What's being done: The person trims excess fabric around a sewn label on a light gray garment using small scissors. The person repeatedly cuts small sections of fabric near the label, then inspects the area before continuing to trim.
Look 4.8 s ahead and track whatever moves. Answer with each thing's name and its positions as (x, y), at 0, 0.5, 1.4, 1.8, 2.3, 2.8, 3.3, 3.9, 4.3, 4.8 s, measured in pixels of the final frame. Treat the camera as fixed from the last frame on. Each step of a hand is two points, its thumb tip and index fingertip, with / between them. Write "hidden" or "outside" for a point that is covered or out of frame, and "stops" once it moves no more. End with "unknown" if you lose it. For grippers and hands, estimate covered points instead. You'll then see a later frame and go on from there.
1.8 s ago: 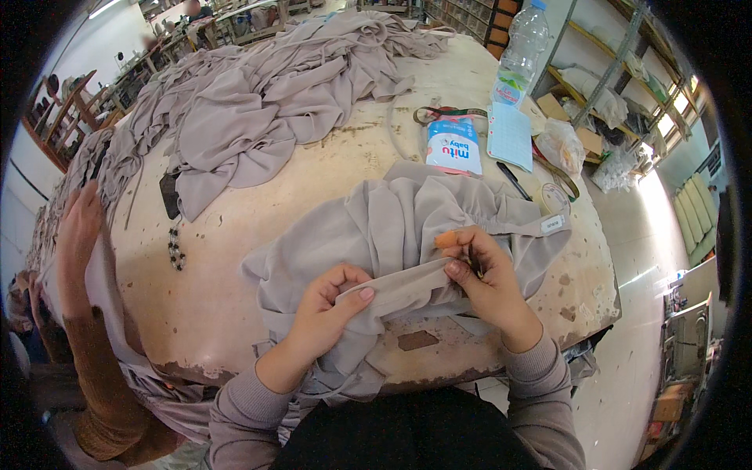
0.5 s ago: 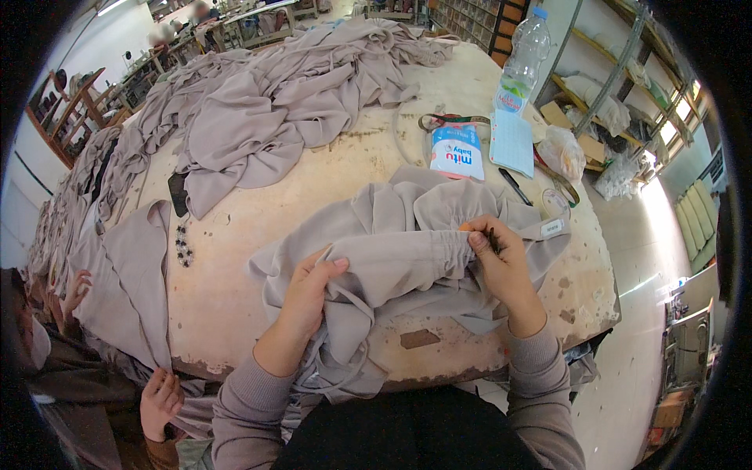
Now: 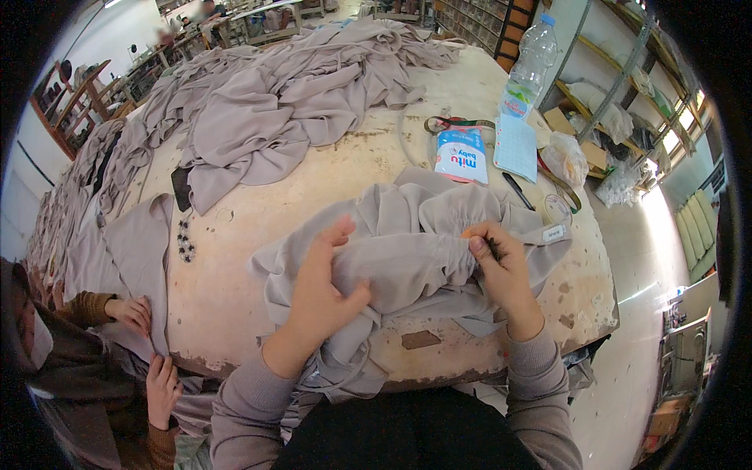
small yellow-handled thread scissors: (492, 249) (485, 268) (501, 257) (491, 233) (422, 299) (431, 295) (496, 255) (466, 259) (475, 291) (435, 307)
left hand: (363, 275)/(354, 227) (391, 305)/(394, 282) (376, 292)/(391, 281) (378, 290)/(393, 281) (374, 285)/(392, 277) (381, 287)/(396, 288) (390, 311)/(387, 297) (385, 290)/(403, 294) (386, 287)/(398, 295) (396, 301)/(397, 308)
right hand: (470, 238)/(466, 243) (459, 266)/(449, 268) (476, 235)/(474, 219) (489, 236)/(486, 203) (419, 314)/(438, 300) (421, 302)/(430, 280) (465, 255)/(467, 236) (444, 269)/(445, 239) (440, 289)/(450, 269) (428, 302)/(428, 284)

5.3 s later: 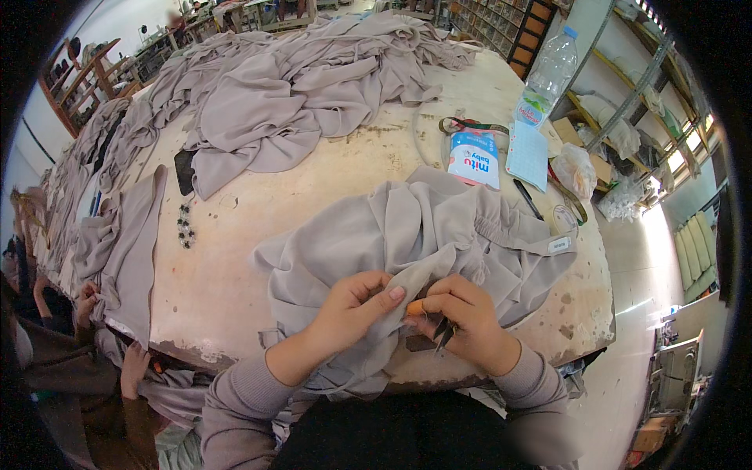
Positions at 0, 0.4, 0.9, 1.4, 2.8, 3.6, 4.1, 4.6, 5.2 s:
light gray garment with sewn label: (399, 253) (401, 252) (401, 253) (399, 252) (400, 253) (386, 256) (392, 266) (323, 239) (191, 224)
small yellow-handled thread scissors: (444, 331) (443, 318) (441, 332) (468, 317) (483, 273) (533, 190) stops
left hand: (401, 293)/(407, 297) (405, 305)/(411, 294) (407, 307)/(415, 300) (404, 305)/(413, 295) (353, 263)/(358, 262) (165, 209)/(180, 198) (208, 170)/(208, 144) (208, 172)/(205, 174) outside
right hand: (416, 324)/(415, 311) (426, 317)/(429, 297) (425, 330)/(429, 315) (439, 326)/(446, 312) (458, 264)/(456, 242) (539, 222)/(553, 219) (580, 189)/(589, 188) (365, 276)/(380, 235) (263, 271)/(256, 235)

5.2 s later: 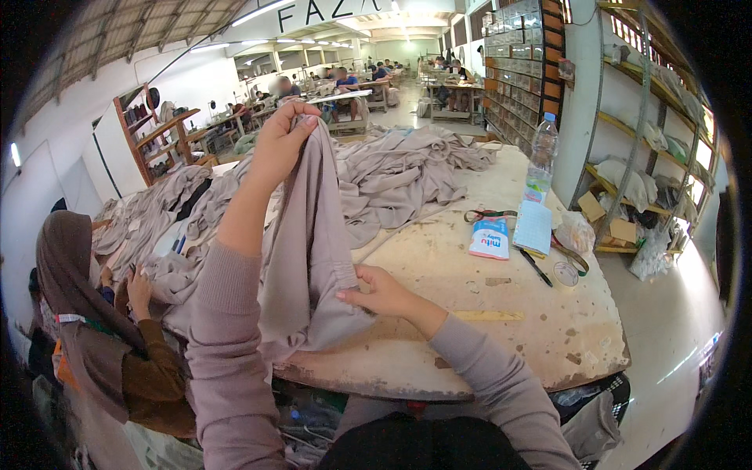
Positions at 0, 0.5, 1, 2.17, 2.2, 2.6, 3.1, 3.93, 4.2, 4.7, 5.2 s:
light gray garment with sewn label: (311, 253) (348, 270) (368, 282) (398, 309) (398, 309) (388, 310) (407, 306) (404, 312) (403, 311) (387, 303) (420, 296)
left hand: (313, 121)/(314, 119) (303, 172)/(298, 155) (338, 233)/(334, 232) (359, 342)/(361, 328) (358, 342)/(361, 328) (351, 339)/(356, 332) (338, 346)/(344, 334) (320, 352)/(333, 340) (338, 353)/(345, 341) (383, 361)/(386, 355) (307, 319)/(312, 315)
right hand: (345, 293)/(341, 274) (443, 275)/(457, 258) (470, 279)/(479, 268) (517, 337)/(524, 329) (517, 337)/(524, 329) (520, 338)/(521, 313) (533, 341)/(533, 321) (541, 343)/(551, 343) (541, 335)/(550, 327) (446, 348)/(444, 319) (541, 261)/(543, 255)

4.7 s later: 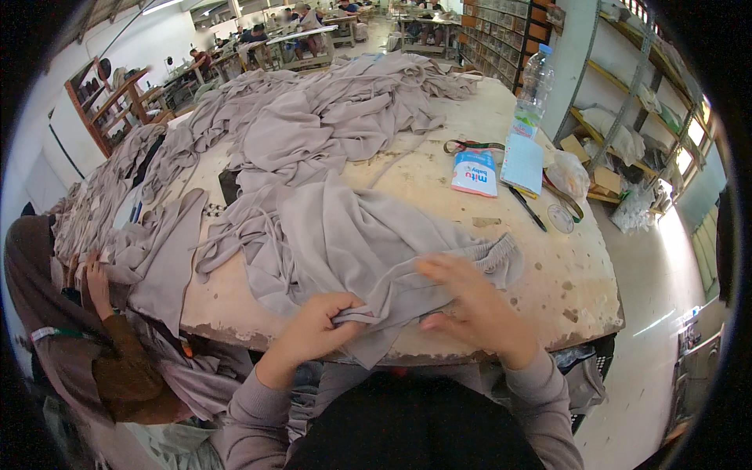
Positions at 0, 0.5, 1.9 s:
light gray garment with sewn label: (358, 253) (398, 241) (397, 252)
left hand: (359, 326)/(362, 317) (267, 280)/(272, 273) (279, 263)/(282, 250)
right hand: (434, 309)/(430, 273) (536, 203)/(538, 196) (537, 217)/(533, 220)

